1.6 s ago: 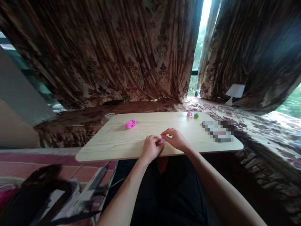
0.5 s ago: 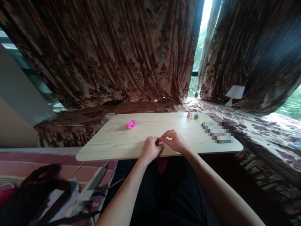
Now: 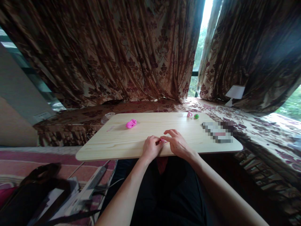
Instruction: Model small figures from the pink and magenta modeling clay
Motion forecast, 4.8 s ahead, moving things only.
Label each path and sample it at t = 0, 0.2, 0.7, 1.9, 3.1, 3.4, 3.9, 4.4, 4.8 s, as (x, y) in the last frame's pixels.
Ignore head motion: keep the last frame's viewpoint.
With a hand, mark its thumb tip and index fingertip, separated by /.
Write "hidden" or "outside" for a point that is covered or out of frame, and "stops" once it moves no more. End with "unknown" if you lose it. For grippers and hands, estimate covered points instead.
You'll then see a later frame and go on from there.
left hand: (164, 141)/(164, 142) (165, 141)/(164, 142) (165, 141)/(165, 141) (162, 138)/(162, 135) (161, 138)/(163, 136) (161, 138)/(163, 136) (163, 139)/(164, 137) stops
right hand: (171, 141)/(161, 138) (172, 142)/(161, 138) (171, 136)/(167, 129) (165, 136)/(163, 136) (167, 135)/(163, 133) (166, 136)/(162, 134) (164, 137)/(163, 137) (168, 134)/(165, 133) (167, 135)/(165, 134)

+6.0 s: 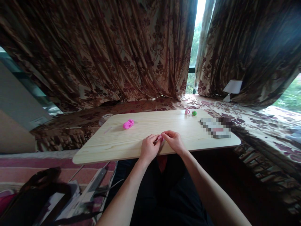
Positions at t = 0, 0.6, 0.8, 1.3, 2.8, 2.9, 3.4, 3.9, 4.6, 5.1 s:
left hand: (162, 139)/(163, 137) (161, 139)/(163, 138) (160, 138)/(161, 135) (159, 138)/(160, 138) (160, 141)/(160, 142) (160, 140)/(160, 141) (157, 136)/(158, 134) (155, 134)/(158, 134) (154, 135)/(158, 134) (157, 137)/(158, 134)

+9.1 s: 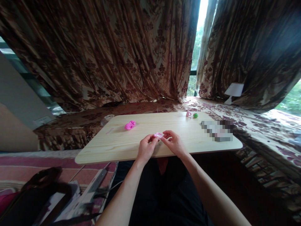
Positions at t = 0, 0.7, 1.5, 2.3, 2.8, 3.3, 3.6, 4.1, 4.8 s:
small light pink clay piece: (159, 135) (159, 137) (167, 130) (180, 129) (181, 128) (182, 128) (172, 127) (161, 134) (159, 135)
left hand: (158, 138)/(159, 136) (160, 140)/(161, 137) (167, 132)/(167, 129) unknown
right hand: (162, 138)/(162, 135) (163, 140)/(160, 137) (169, 133)/(169, 132) (182, 132)/(181, 126) unknown

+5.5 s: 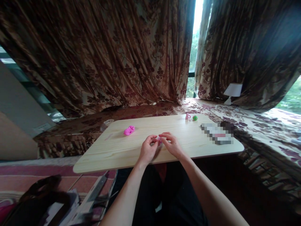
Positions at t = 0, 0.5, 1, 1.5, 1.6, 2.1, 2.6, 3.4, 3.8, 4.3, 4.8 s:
small light pink clay piece: (158, 139) (161, 139) (161, 140) (161, 141) (161, 141) (158, 139) (160, 141) (161, 144) stops
left hand: (160, 141)/(158, 137) (162, 143)/(161, 141) (159, 141)/(161, 141) (160, 142)/(163, 144) (160, 142)/(163, 143) (159, 141)/(160, 139) (161, 142)/(161, 142) (163, 145)/(162, 145) stops
right hand: (162, 139)/(159, 137) (164, 137)/(162, 136) (164, 137)/(162, 137) (163, 138)/(161, 137) (163, 138)/(161, 137) (162, 138)/(161, 136) (164, 138)/(160, 136) (160, 137)/(159, 137) (161, 139)/(161, 142) stops

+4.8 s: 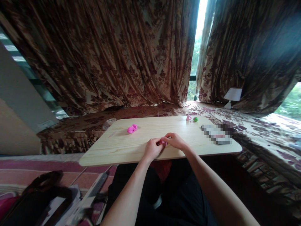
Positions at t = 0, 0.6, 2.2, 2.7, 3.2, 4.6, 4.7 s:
small light pink clay piece: (164, 142) (160, 138) (183, 127) (193, 127) (183, 128) (164, 138) (164, 139)
left hand: (165, 143)/(165, 145) (162, 139)/(163, 136) (162, 141)/(162, 137) (163, 142)/(164, 139) (164, 138)/(164, 136) (162, 136)/(163, 137) (163, 136)/(164, 137)
right hand: (163, 138)/(164, 142) (164, 137)/(161, 135) (182, 126)/(182, 126) (193, 126)/(192, 123) (182, 128)/(182, 124) (164, 140)/(163, 140) (164, 141)/(163, 141)

